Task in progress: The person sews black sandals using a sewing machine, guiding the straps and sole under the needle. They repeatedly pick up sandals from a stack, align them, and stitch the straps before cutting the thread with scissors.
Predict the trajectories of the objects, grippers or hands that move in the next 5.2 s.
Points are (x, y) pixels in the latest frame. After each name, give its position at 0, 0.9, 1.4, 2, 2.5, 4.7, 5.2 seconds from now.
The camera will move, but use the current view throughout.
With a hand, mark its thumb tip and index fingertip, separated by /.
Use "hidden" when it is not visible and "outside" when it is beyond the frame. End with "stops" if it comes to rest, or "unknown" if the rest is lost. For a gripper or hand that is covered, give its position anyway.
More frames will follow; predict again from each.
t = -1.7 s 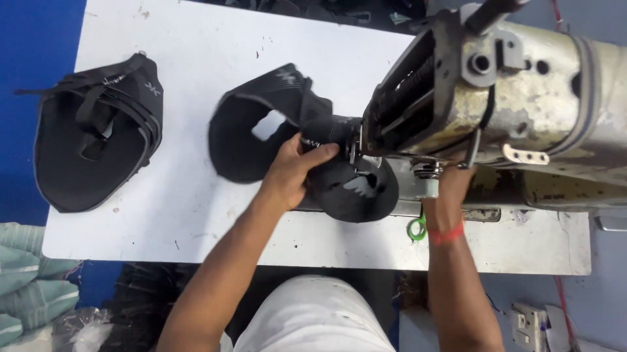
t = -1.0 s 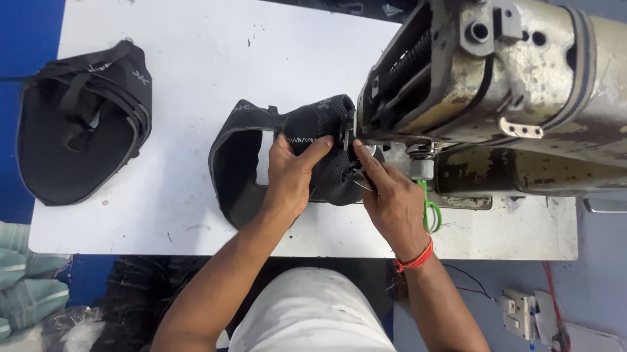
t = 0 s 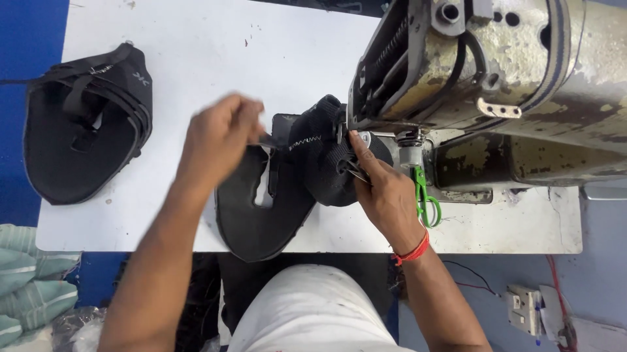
black mesh shoe upper: (260, 207) (236, 140) (220, 126) (264, 60) (264, 60) hidden hidden
black mesh shoe upper: (328, 154) (313, 146) (301, 126) (337, 149) (332, 149) (318, 143) (321, 182)
small thread snips with green grip: (359, 174) (353, 187) (337, 203) (320, 220) (366, 188) hidden hidden
left hand: (265, 109)/(264, 119) (235, 140)/(211, 152) (243, 160)/(215, 182) (300, 120)/(305, 135) (323, 184)/(322, 174) (318, 81)/(312, 86) (342, 148)/(363, 133)
right hand: (361, 175)/(355, 129) (348, 193)/(354, 155) (272, 162)/(296, 160) (314, 220)/(315, 196) (362, 197)/(363, 159) unknown

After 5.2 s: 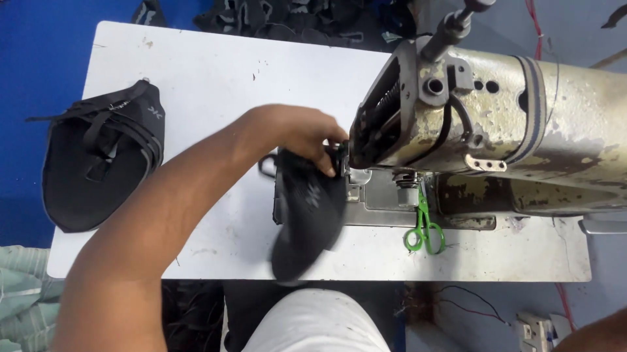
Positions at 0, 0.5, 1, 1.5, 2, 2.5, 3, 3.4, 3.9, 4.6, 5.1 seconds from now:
black mesh shoe upper: (310, 207) (329, 226) (339, 218) (341, 218) (332, 214) (331, 214) (327, 227) (326, 213) (328, 201) (330, 200) (323, 191)
small thread snips with green grip: hidden hidden hidden (366, 241) (370, 244) (368, 245) (356, 192) (380, 177) hidden hidden (349, 230)
black webbing strap: hidden hidden (345, 285) (339, 224) (330, 214) (329, 214) (330, 231) (327, 211) (329, 201) (331, 196) (329, 184)
left hand: (329, 175)/(349, 161) (338, 203)/(330, 199) (336, 205)/(329, 194) (332, 217)/(330, 202) (326, 198)/(322, 200) (326, 197)/(319, 202) (328, 207)/(324, 205) (327, 190)/(325, 196) (329, 180)/(323, 180) (328, 182)/(321, 168) (315, 206)/(305, 164)

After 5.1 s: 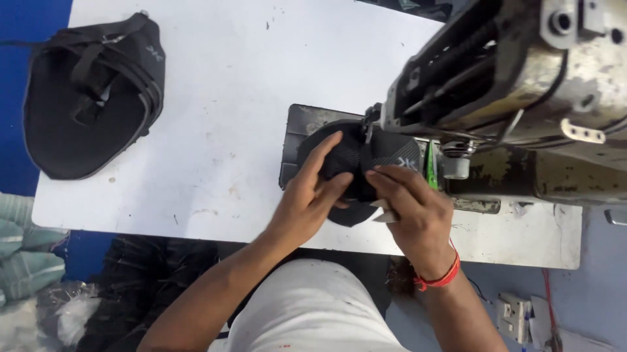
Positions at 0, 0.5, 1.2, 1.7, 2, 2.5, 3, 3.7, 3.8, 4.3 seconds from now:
black mesh shoe upper: (359, 166) (350, 161) (350, 163) (346, 156) (348, 145) (346, 148) (351, 154) (346, 148) stops
small thread snips with green grip: (386, 211) (376, 217) (399, 216) (395, 195) (397, 164) (400, 156) (394, 166) (385, 180) (385, 179) (383, 174)
black webbing strap: (366, 159) (359, 157) (354, 157) (355, 145) (361, 118) (364, 118) (362, 124) hidden hidden hidden
left hand: (348, 182)/(340, 135) (346, 183)/(339, 137) (355, 183)/(337, 139) (353, 172)/(334, 128) (357, 147)/(335, 106) (359, 141)/(341, 102) (350, 130)/(343, 108) (351, 143)/(341, 114) (351, 141)/(342, 115) (357, 130)/(344, 107)
right hand: (375, 187)/(370, 172) (371, 190)/(363, 175) (382, 194)/(376, 176) (379, 177)/(380, 156) (382, 152)/(385, 130) (385, 145)/(389, 131) (405, 152)/(398, 160) (382, 175)/(379, 137) (382, 175)/(379, 135) (378, 174)/(385, 132)

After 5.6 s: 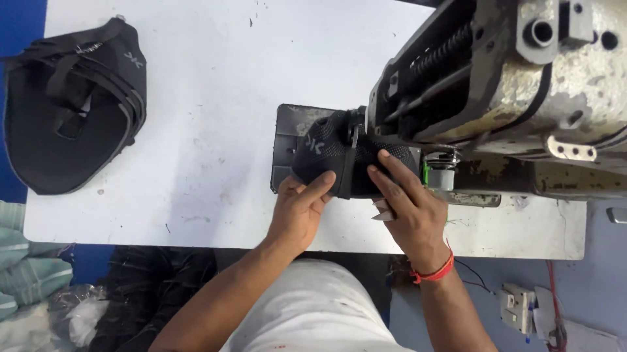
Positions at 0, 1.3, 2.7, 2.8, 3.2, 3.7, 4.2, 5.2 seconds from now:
black mesh shoe upper: (348, 156) (343, 159) (338, 150) (337, 148) (333, 142) (325, 130) (328, 104) (338, 92)
small thread snips with green grip: (384, 210) (378, 213) (376, 212) (378, 208) (371, 208) (371, 196) (369, 213) (367, 236)
black webbing strap: (348, 171) (342, 171) (341, 168) (341, 166) (340, 161) (343, 147) (352, 110) hidden
left hand: (327, 176)/(324, 180) (321, 172)/(323, 172) (322, 170)/(326, 172) (324, 173)/(329, 172) (323, 174)/(327, 174) (328, 161)/(330, 164) (330, 140)/(336, 144) (102, 66)/(91, 73)
right hand: (370, 192)/(369, 167) (364, 200)/(366, 173) (358, 191)/(361, 173) (359, 188)/(362, 170) (354, 185)/(358, 167) (357, 176)/(361, 155) (368, 157)/(373, 140) (373, 239)/(359, 219)

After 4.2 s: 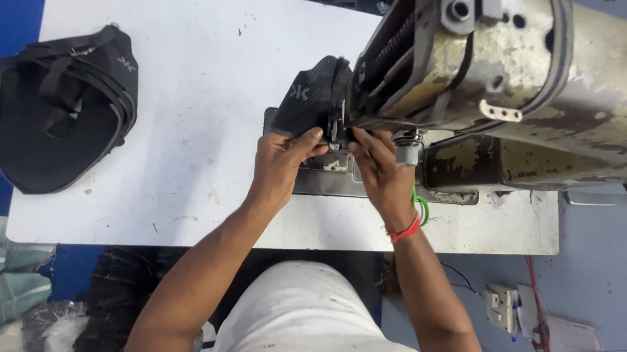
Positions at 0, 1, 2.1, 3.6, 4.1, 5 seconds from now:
black mesh shoe upper: (315, 102) (319, 81) stops
black mesh shoe upper: (65, 110) (55, 120) (252, 216) (338, 172) (334, 157) (339, 150)
small thread snips with green grip: (358, 205) (358, 232) (339, 224) (392, 148) (374, 164) (334, 200)
left hand: (317, 133)/(324, 138) (105, 73)/(95, 80) (302, 242)/(301, 230) (342, 179)/(324, 173) (340, 166)/(324, 160) (342, 151)/(334, 139)
right hand: (353, 149)/(357, 134) (364, 236)/(350, 216) (316, 225)/(317, 202) (358, 165)/(377, 143) (357, 149)/(360, 136) (339, 185)/(330, 158)

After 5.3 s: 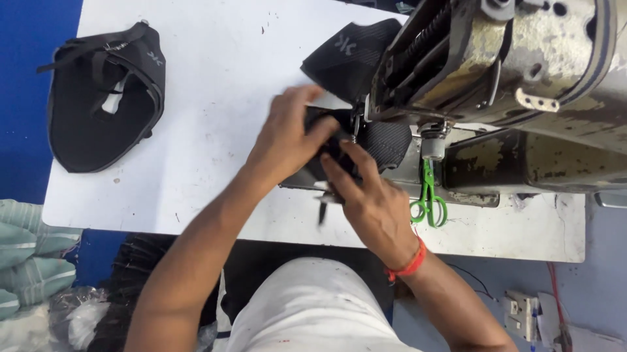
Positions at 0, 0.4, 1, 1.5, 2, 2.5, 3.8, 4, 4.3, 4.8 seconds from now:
black mesh shoe upper: (355, 145) (350, 153) (340, 152) (346, 150) (349, 147) (351, 149) (340, 155) (341, 158) (339, 155) (357, 160)
small thread snips with green grip: (329, 193) (350, 209) (379, 232) (362, 235) (358, 233) (385, 201) (406, 131) (404, 132) hidden hidden
left hand: (339, 132)/(325, 101) (344, 181)/(340, 142) (345, 184)/(342, 147) (339, 184)/(343, 143) (349, 174)/(344, 147) (347, 171)/(341, 145) (351, 136)/(342, 111) (351, 138)/(341, 112) (351, 134)/(340, 109) (340, 119)/(331, 140)
right hand: (341, 179)/(328, 155) (378, 169)/(377, 155) (366, 211)/(363, 198) (359, 214)/(353, 200) (357, 210)/(350, 199) (372, 178)/(371, 165) (381, 124)/(381, 114) (382, 119)/(384, 111) (388, 123)/(387, 120) (409, 136)/(403, 135)

